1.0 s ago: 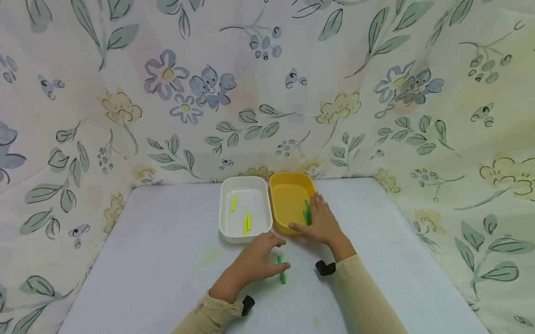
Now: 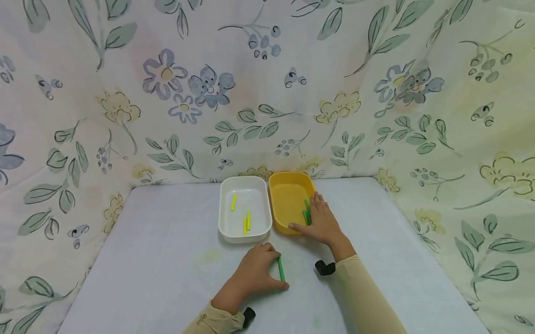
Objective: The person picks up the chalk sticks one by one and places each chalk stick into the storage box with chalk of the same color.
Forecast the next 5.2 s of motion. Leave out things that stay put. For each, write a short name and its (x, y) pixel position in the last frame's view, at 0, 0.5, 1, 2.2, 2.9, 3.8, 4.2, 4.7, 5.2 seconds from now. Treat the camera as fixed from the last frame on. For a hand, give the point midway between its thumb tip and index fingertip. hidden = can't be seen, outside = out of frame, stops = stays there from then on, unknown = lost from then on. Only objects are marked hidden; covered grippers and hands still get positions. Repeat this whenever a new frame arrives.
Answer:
green chalk stick: (281, 269) (281, 269) (281, 268) (281, 247) (282, 236) (279, 221) (278, 214) (279, 212) (301, 215)
left hand: (284, 273) (283, 273) (283, 271) (285, 249) (284, 239) (281, 222) (280, 216) stops

